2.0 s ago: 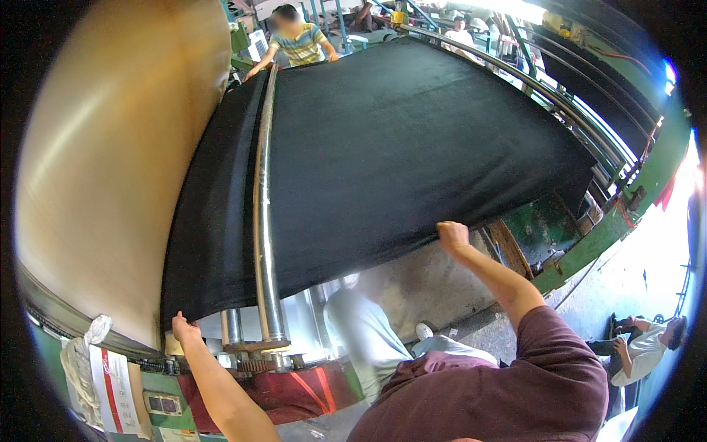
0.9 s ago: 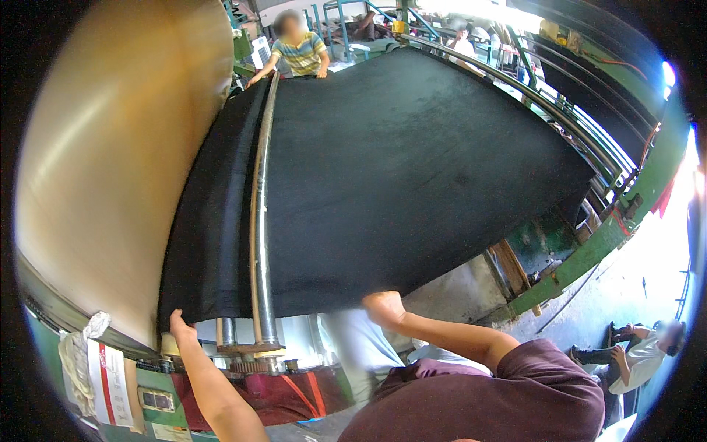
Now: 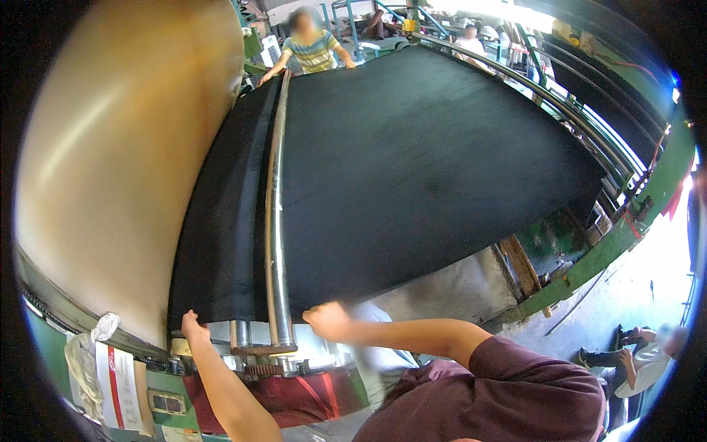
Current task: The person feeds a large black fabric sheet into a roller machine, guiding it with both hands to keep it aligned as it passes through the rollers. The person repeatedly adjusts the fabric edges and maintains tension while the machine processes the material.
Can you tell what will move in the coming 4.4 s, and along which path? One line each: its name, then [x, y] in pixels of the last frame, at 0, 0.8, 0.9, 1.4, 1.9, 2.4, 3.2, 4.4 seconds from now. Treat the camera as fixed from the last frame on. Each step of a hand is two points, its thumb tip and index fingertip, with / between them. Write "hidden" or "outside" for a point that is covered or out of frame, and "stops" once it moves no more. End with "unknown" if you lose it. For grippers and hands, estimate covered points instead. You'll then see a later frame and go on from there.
large black fabric sheet: [378, 182] [389, 178] [380, 177] [389, 178] [333, 211] [361, 196] [388, 173] [387, 180]
left hand: [194, 314]/[190, 307] [184, 317]/[184, 310] [179, 319]/[180, 314] [191, 303]/[191, 302] [187, 308]/[187, 313] [193, 300]/[195, 299] [190, 308]/[191, 300] [192, 308]/[193, 303]
right hand: [316, 322]/[315, 321] [453, 260]/[453, 258] [444, 269]/[445, 267] [409, 299]/[411, 298] [374, 304]/[378, 306] [334, 319]/[336, 320] [466, 249]/[464, 248] [382, 308]/[385, 309]

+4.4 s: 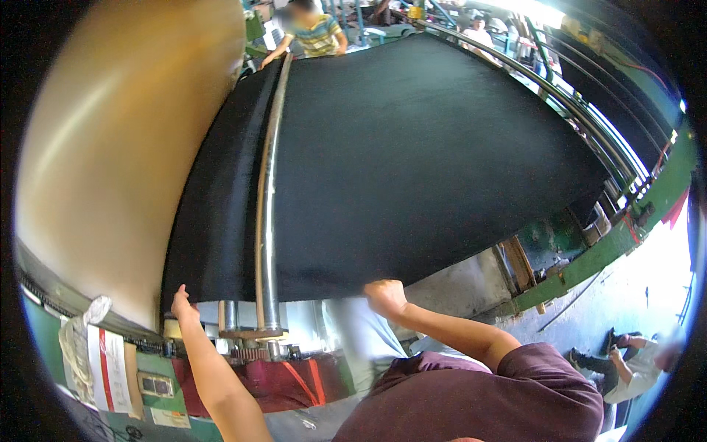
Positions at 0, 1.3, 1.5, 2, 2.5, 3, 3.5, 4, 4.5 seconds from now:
large black fabric sheet: [381, 166] [379, 159] [373, 160] [378, 163] [348, 185] [331, 188] [337, 174] [351, 164] [375, 157]
left hand: [184, 291]/[185, 286] [190, 286]/[187, 279] [181, 296]/[180, 289] [174, 293]/[177, 295] [196, 273]/[197, 276] [181, 290]/[184, 293] [191, 285]/[188, 278] [192, 285]/[190, 278] [188, 281]/[186, 276]
right hand: [371, 296]/[374, 296] [396, 243]/[394, 241] [443, 235]/[443, 234] [413, 281]/[415, 279] [386, 287]/[389, 288] [338, 294]/[341, 296] [324, 306]/[326, 305] [427, 268]/[428, 269] [489, 207]/[487, 220]

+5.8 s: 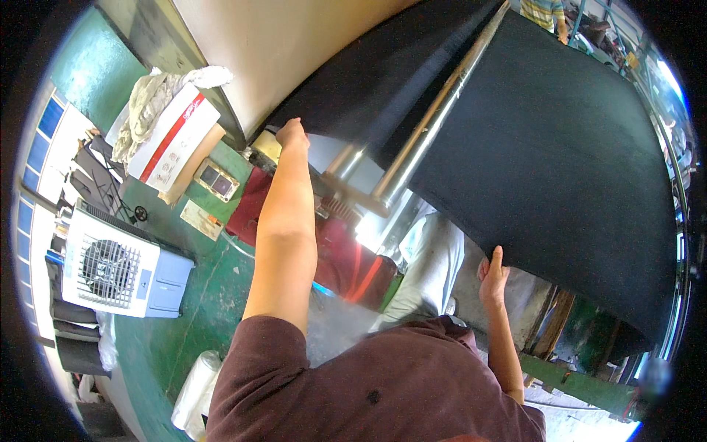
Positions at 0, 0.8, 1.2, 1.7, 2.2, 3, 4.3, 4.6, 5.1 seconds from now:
large black fabric sheet: [514, 144] [527, 135] [550, 140] [557, 154] [547, 149] [549, 148] [516, 141] [511, 135] [504, 126]
left hand: [302, 118]/[298, 117] [305, 114]/[307, 112] [312, 119]/[317, 110] [306, 114]/[308, 114] [295, 121]/[294, 115] [304, 123]/[308, 113] stops
right hand: [500, 247]/[494, 262] [437, 203]/[431, 227] [539, 219]/[527, 230] [539, 266]/[536, 269] [502, 248]/[494, 256] [457, 206]/[443, 230] [507, 248]/[496, 265] [480, 232]/[472, 248] [449, 202]/[440, 231]

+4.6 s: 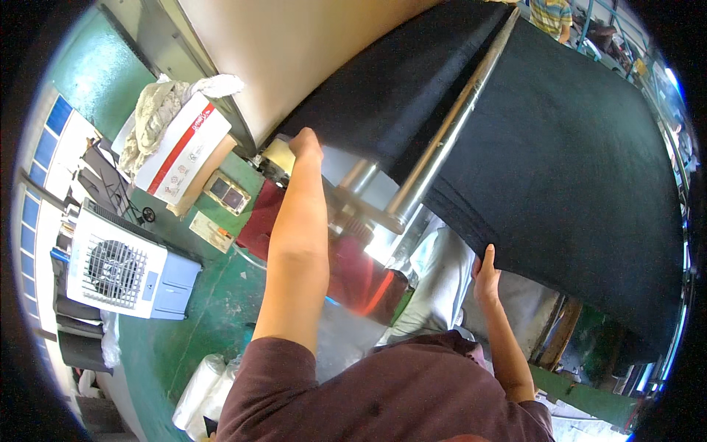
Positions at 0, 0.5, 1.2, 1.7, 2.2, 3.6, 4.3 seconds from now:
large black fabric sheet: [525, 149] [517, 140] [546, 156] [520, 154] [520, 148] [500, 176] [500, 186]
right hand: [491, 246]/[483, 263] [462, 217]/[452, 246] [557, 278]/[546, 291] [525, 272]/[512, 289] [496, 246]/[488, 268] [585, 264]/[577, 272] [525, 273]/[516, 286]

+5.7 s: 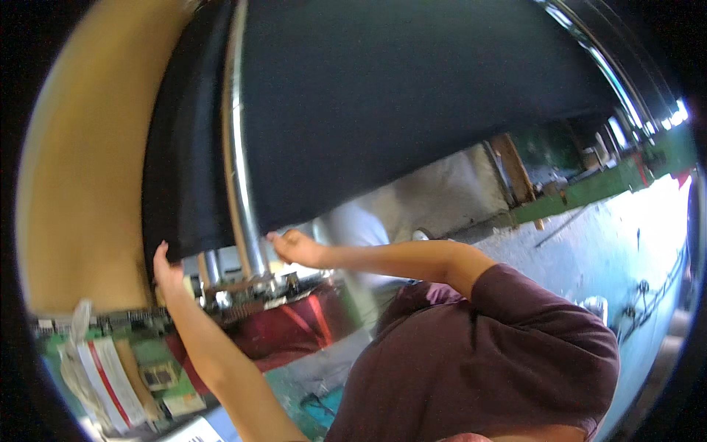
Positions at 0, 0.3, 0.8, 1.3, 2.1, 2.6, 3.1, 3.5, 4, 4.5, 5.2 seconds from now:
large black fabric sheet: [348, 83] [350, 73] [337, 107] [332, 121] [297, 124] [287, 137] [301, 134] [284, 110] [303, 100] [316, 81] [320, 110]
left hand: [159, 257]/[158, 249] [160, 261]/[156, 253] [160, 249]/[158, 243] [162, 237]/[161, 231] [157, 252]/[162, 250] [160, 248]/[166, 244] [164, 251]/[167, 255] [165, 245]/[165, 251] [160, 254]/[162, 257] [165, 251]/[163, 247] [164, 243]/[159, 239]
right hand: [266, 241]/[287, 266] [340, 202]/[343, 206] [502, 108]/[489, 112] [500, 108]/[488, 119] [480, 72]/[502, 99] [426, 141]/[446, 169] [363, 190]/[383, 215] [322, 210]/[345, 234] [275, 238]/[293, 257] [401, 166]/[391, 177] [472, 147]/[475, 172]

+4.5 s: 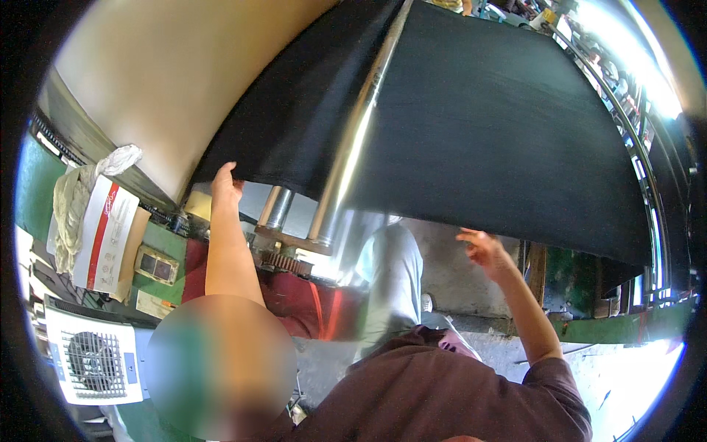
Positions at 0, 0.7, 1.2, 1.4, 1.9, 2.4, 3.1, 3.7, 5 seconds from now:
large black fabric sheet: [447, 124] [449, 149] [439, 150] [442, 143] [442, 138] [469, 127] [481, 132] [475, 120] [475, 141]
left hand: [232, 165]/[233, 160] [234, 158]/[230, 151] [221, 163]/[220, 169] [237, 156]/[232, 161] [223, 170]/[223, 177] [239, 159]/[240, 162] [231, 179]/[232, 166] [246, 173]/[249, 158] [221, 185]/[218, 169]
right hand: [481, 229]/[465, 233] [531, 247]/[523, 267] [491, 248]/[486, 273] [478, 243]/[473, 270] [424, 237]/[425, 268] [370, 231]/[370, 263] [474, 235]/[479, 240] [524, 251]/[534, 232] [487, 241]/[488, 255]

